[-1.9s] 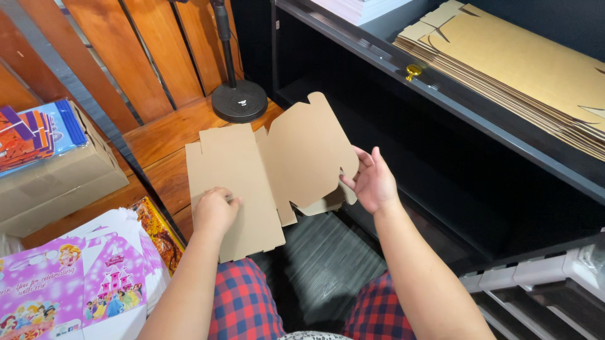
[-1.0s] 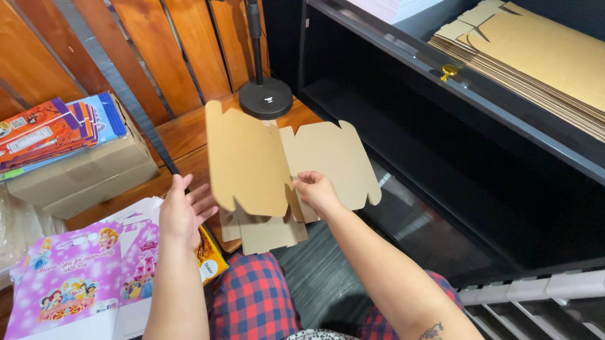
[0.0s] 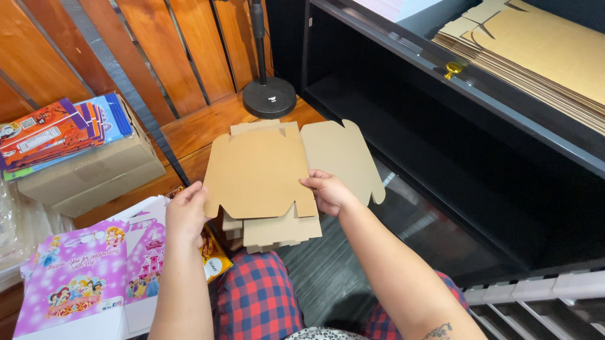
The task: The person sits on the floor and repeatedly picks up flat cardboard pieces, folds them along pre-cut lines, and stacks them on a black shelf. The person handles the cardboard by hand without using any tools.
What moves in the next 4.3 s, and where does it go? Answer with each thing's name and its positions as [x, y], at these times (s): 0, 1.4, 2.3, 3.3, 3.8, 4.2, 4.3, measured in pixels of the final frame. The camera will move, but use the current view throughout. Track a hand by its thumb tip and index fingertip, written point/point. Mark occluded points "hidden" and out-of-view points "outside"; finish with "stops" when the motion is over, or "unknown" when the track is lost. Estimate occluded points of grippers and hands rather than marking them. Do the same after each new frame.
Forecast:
brown die-cut cardboard box blank: [258, 174] [292, 139] [577, 59] [548, 47] [543, 54] stops
left hand: [203, 189]/[197, 183] [230, 188]/[219, 176] [463, 78]/[461, 63] [474, 14]/[459, 4] [476, 25]/[458, 16] [475, 26]/[457, 19] [474, 27]/[452, 19]
right hand: [301, 180]/[300, 175] [366, 142]/[366, 143] outside outside outside outside outside

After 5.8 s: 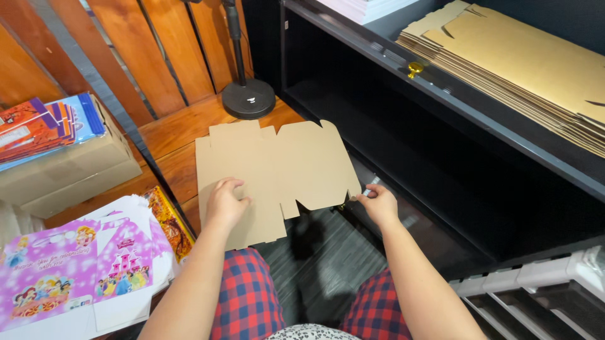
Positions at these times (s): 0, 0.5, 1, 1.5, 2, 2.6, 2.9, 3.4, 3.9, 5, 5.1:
brown die-cut cardboard box blank: [274, 175] [266, 172] [260, 171] [261, 171] [259, 170] [248, 166] [229, 168] [208, 171] [216, 174] [260, 182] [255, 167]
left hand: [249, 199]/[241, 183] [250, 204]/[242, 186] [248, 204]/[239, 186] [248, 204]/[241, 185] [247, 203]/[243, 186] [227, 172]/[229, 176] [163, 158]/[190, 160] [189, 193]/[183, 178] [191, 192]/[180, 182] [211, 174]/[207, 166] [206, 167]/[199, 159]
right hand: [357, 195]/[368, 188] [351, 194]/[362, 186] [346, 194]/[360, 184] [351, 187]/[363, 181] [362, 178]/[364, 174] [350, 149]/[318, 143] [281, 167]/[264, 163] [274, 194]/[286, 190] [277, 190]/[276, 183] [375, 158]/[339, 167] [388, 154]/[333, 162]

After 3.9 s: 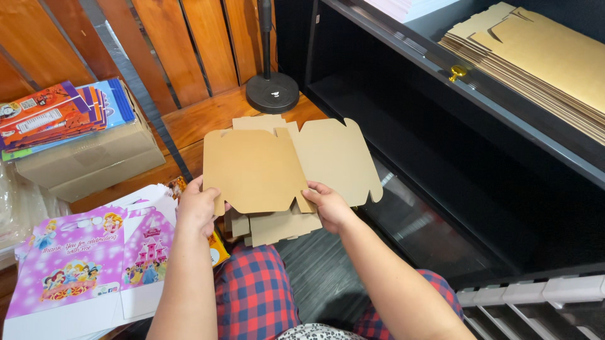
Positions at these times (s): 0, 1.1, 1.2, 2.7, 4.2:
brown die-cut cardboard box blank: [255, 173] [302, 182] [298, 166] [508, 66] [560, 60]
left hand: [219, 187]/[207, 177] [239, 170]/[234, 161] [234, 163]/[226, 154] [431, 100]/[417, 90] [520, 26]/[509, 8]
right hand: [303, 190]/[301, 182] [408, 163]/[370, 170] [425, 161]/[366, 165] outside outside

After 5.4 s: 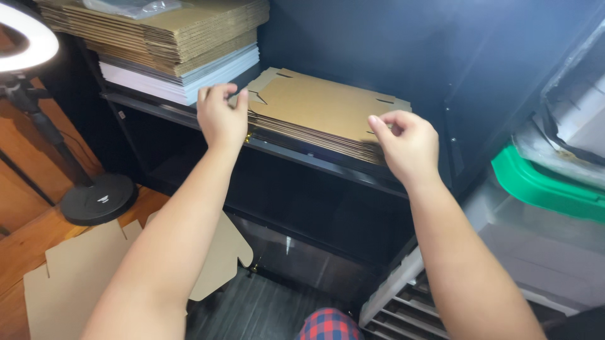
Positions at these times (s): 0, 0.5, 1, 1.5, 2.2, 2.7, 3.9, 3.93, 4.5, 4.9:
brown die-cut cardboard box blank: [326, 106] [313, 107] stops
brown die-cut cardboard box blank: [118, 260] [118, 260] [118, 260] [118, 260] [118, 260] [118, 260] [122, 288] [122, 289] [110, 291] [105, 282]
left hand: [243, 93]/[234, 91] [119, 278]/[112, 275] [107, 308]/[92, 300] [102, 300]/[87, 296] [87, 307]/[49, 307] [89, 305]/[47, 309] [49, 328]/[16, 324] [48, 328]/[15, 324] [29, 307]/[7, 308] [98, 249]/[113, 241]
right hand: [372, 117]/[376, 124] [284, 226]/[284, 227] [172, 282]/[175, 267] [170, 280]/[179, 268] [165, 283]/[180, 272] [165, 282]/[179, 271] [168, 281]/[180, 272] [168, 281]/[180, 272] [159, 285]/[175, 270] [164, 255]/[160, 243]

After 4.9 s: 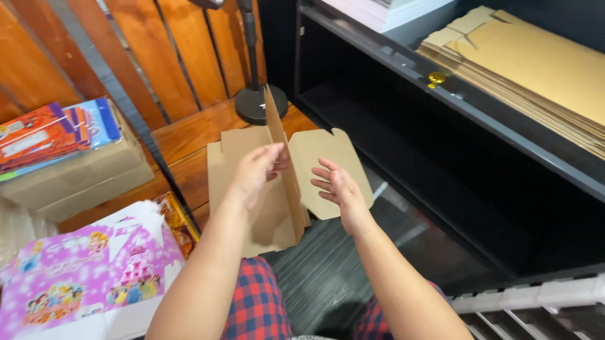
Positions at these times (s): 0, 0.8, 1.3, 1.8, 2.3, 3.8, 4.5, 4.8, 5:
brown die-cut cardboard box blank: [286, 175] [312, 179] [318, 176] [282, 128] [281, 148] [559, 54] outside [584, 45] [568, 63]
left hand: [277, 146]/[284, 145] [301, 184]/[286, 175] [299, 177]/[293, 176] [297, 156]/[283, 151] [269, 167]/[256, 164] [474, 35]/[466, 16] outside/[497, 5] [472, 32]/[455, 36] [467, 46]/[448, 52]
right hand: [333, 171]/[321, 160] [354, 199]/[358, 189] [361, 194]/[365, 189] [395, 180]/[362, 183] [337, 180]/[346, 173] outside outside outside outside

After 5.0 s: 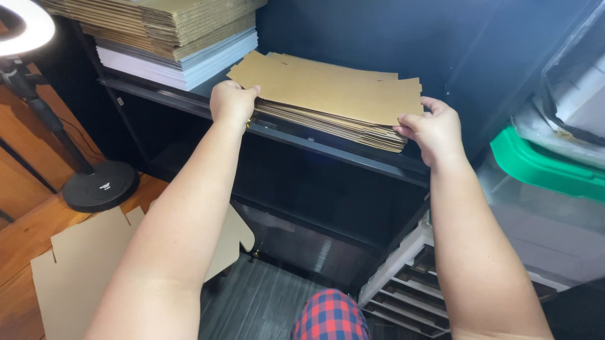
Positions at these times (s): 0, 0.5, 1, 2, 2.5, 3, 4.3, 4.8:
brown die-cut cardboard box blank: [115, 257] [115, 257] [115, 257] [115, 257] [115, 257] [115, 257] [145, 264] [138, 264]
left hand: [258, 88]/[247, 95] [254, 89]/[228, 89] [251, 86]/[228, 85] [248, 128]/[222, 111] [150, 260]/[122, 250] [97, 317]/[65, 316] [83, 318]/[42, 332] [74, 317]/[37, 330]
right hand: [398, 116]/[417, 100] [402, 119]/[421, 108] [400, 122]/[413, 112] [416, 161]/[411, 145] unknown

